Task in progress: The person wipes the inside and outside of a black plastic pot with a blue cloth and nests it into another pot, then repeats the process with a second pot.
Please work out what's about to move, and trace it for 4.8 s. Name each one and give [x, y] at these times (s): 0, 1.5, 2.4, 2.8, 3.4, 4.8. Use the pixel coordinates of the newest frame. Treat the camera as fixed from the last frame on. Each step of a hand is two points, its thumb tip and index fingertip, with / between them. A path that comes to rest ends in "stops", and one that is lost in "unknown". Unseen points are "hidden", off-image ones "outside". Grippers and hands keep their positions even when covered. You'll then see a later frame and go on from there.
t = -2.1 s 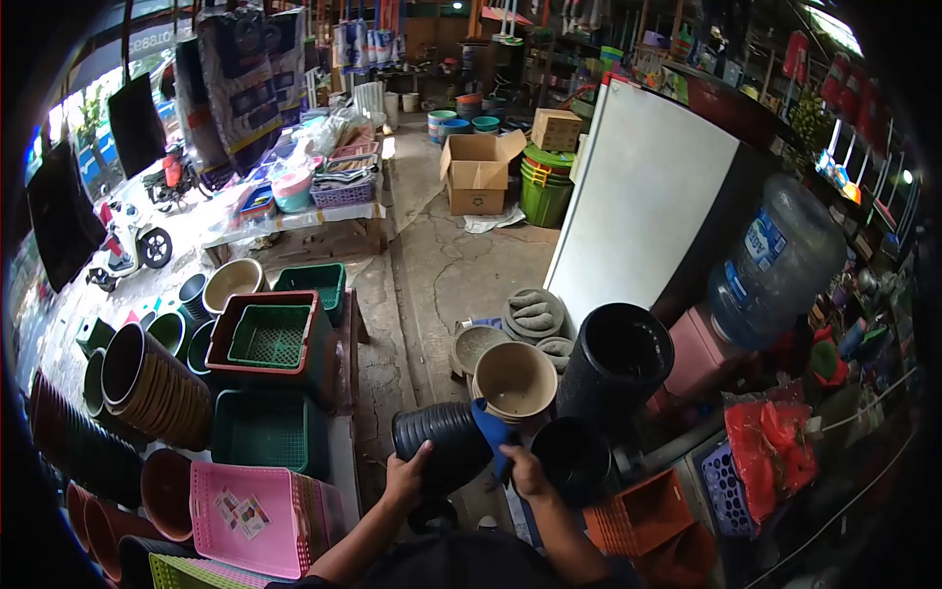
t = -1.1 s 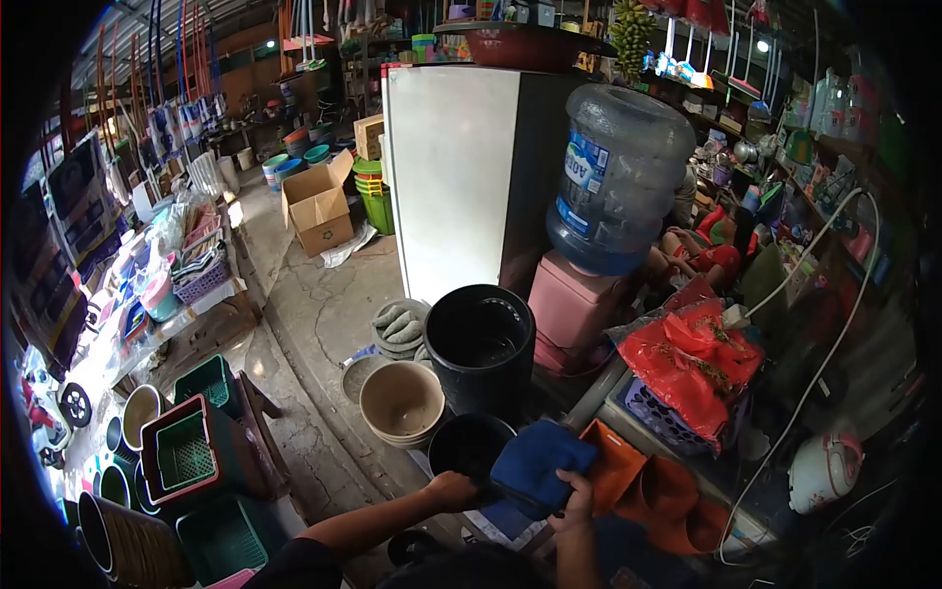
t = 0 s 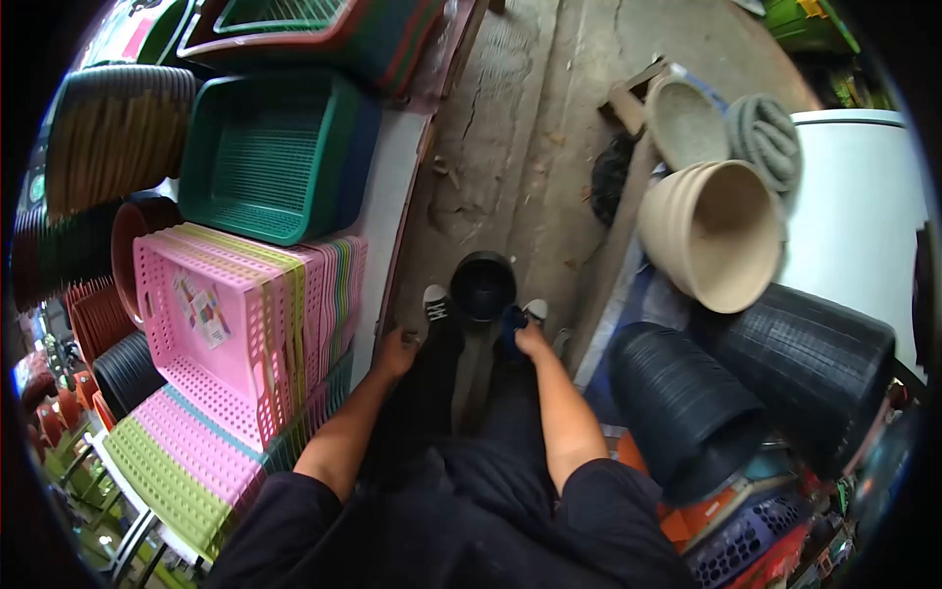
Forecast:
blue cloth: [512, 327] [505, 302] [555, 443] outside hidden [386, 477]
black ribbed plastic pot: [483, 284] [480, 292] [476, 429] [444, 448] [471, 439] [428, 489]
left hand: [419, 342]/[412, 332] [452, 286]/[446, 284] [384, 484]/[400, 360] [379, 515]/[325, 371] [426, 560]/[295, 456] [392, 551]/[286, 408]
right hand: [514, 329]/[519, 318] [512, 299]/[519, 288] [587, 438]/[600, 404] outside [431, 426]/[410, 383] [386, 526]/[382, 440]

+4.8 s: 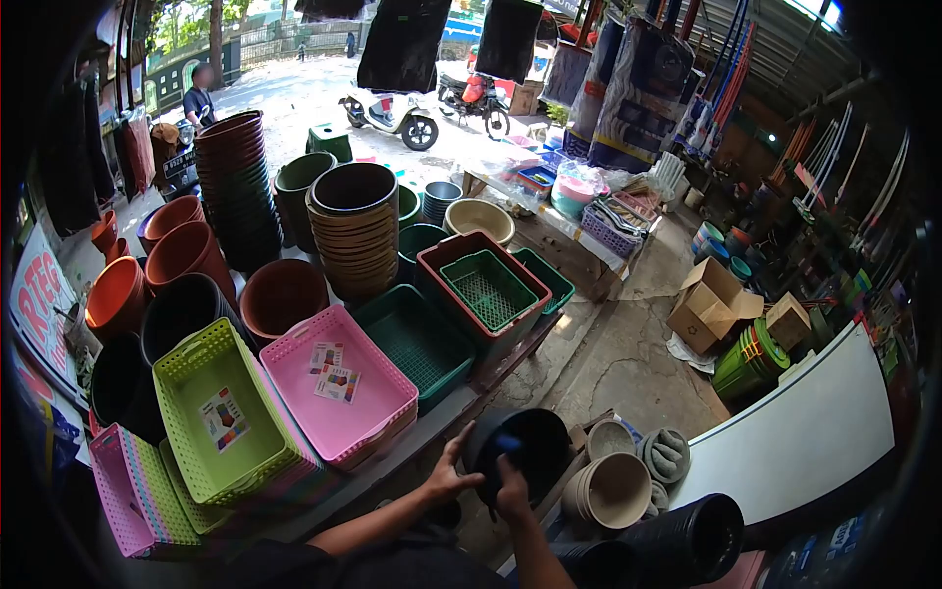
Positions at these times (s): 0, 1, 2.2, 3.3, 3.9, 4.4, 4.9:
blue cloth: [506, 448] [592, 459] [516, 482] [506, 450] [582, 446] [610, 470] outside
black ribbed plastic pot: [517, 455] [481, 455] [512, 469] [499, 408] [501, 462] [538, 491] [605, 515]
left hand: [483, 484]/[471, 425] [456, 473]/[440, 432] [491, 455]/[495, 467] [440, 396]/[492, 394] [465, 426]/[487, 433] [539, 492]/[540, 485] [608, 534]/[608, 527]
right hand: [503, 459]/[496, 449] [594, 468]/[593, 457] [497, 526]/[495, 489] [488, 477]/[527, 440] [539, 458]/[546, 436] [601, 494]/[609, 478] outside

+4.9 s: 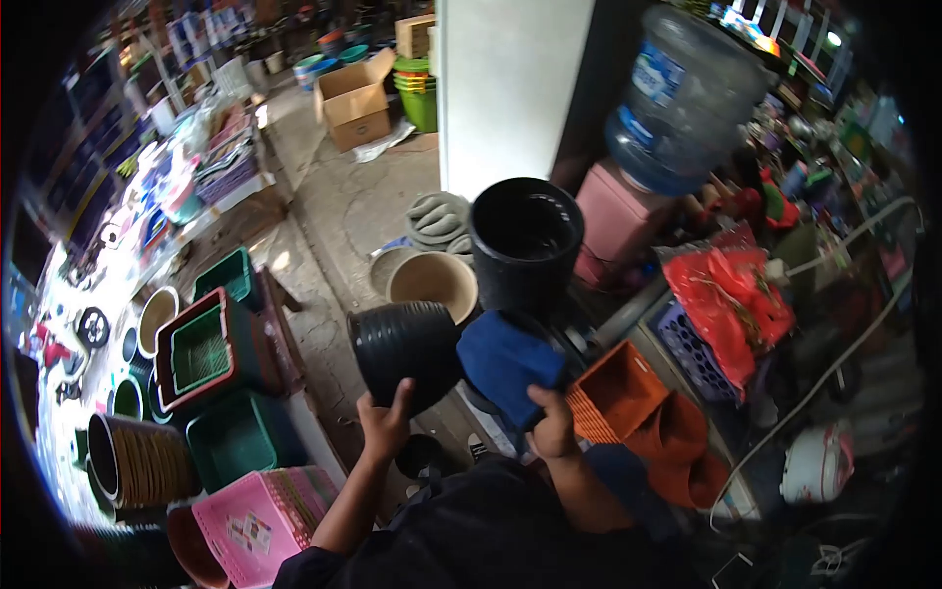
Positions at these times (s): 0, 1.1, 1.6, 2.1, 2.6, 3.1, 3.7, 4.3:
blue cloth: [511, 365] [573, 382] [543, 362] [509, 344] [401, 423] [426, 448] stops
black ribbed plastic pot: [406, 353] [504, 351] [502, 348] [487, 351] [506, 357] stops
left hand: [402, 381]/[402, 372] [512, 418]/[495, 401] [513, 412]/[496, 401] [513, 408]/[505, 392] [395, 457]/[392, 451] [402, 473]/[395, 473] [401, 470]/[399, 473] [398, 461]/[394, 461]
right hand: [532, 390]/[513, 364] [598, 396]/[592, 370] [567, 372]/[562, 350] [530, 351]/[524, 334] [413, 409]/[409, 412] [427, 442]/[431, 437] [429, 441]/[434, 438] [436, 446]/[436, 435]

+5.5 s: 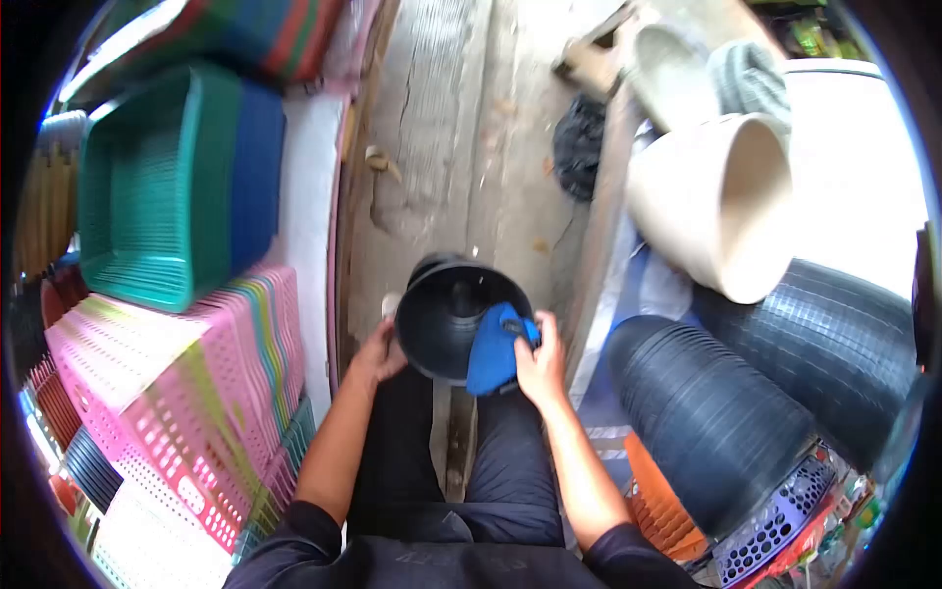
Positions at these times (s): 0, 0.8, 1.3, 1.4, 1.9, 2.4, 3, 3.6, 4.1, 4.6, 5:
blue cloth: [499, 348] hidden hidden hidden hidden hidden outside hidden outside hidden hidden
black ribbed plastic pot: [461, 321] hidden outside outside hidden hidden hidden outside outside hidden outside

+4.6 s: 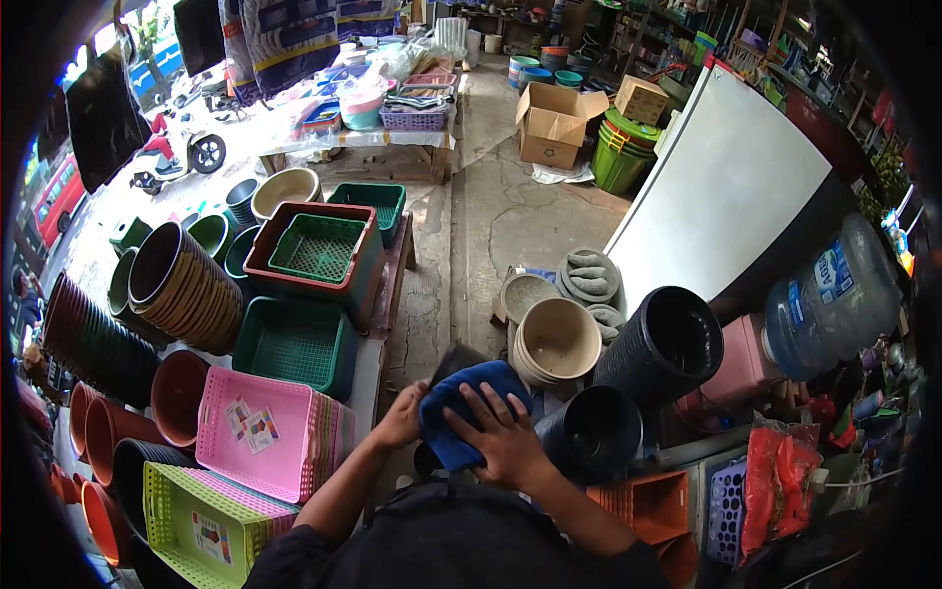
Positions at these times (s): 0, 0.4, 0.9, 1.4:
blue cloth: [471, 411] [520, 334] [445, 385] [513, 328]
black ribbed plastic pot: [465, 386] [474, 392] [440, 354] [449, 382]
left hand: [430, 382]/[451, 397] [394, 364]/[431, 370] [372, 350]/[421, 352] [409, 370]/[427, 370]
right hand: [473, 461]/[450, 413] [530, 382]/[513, 365] [429, 429]/[421, 381] [494, 372]/[506, 347]

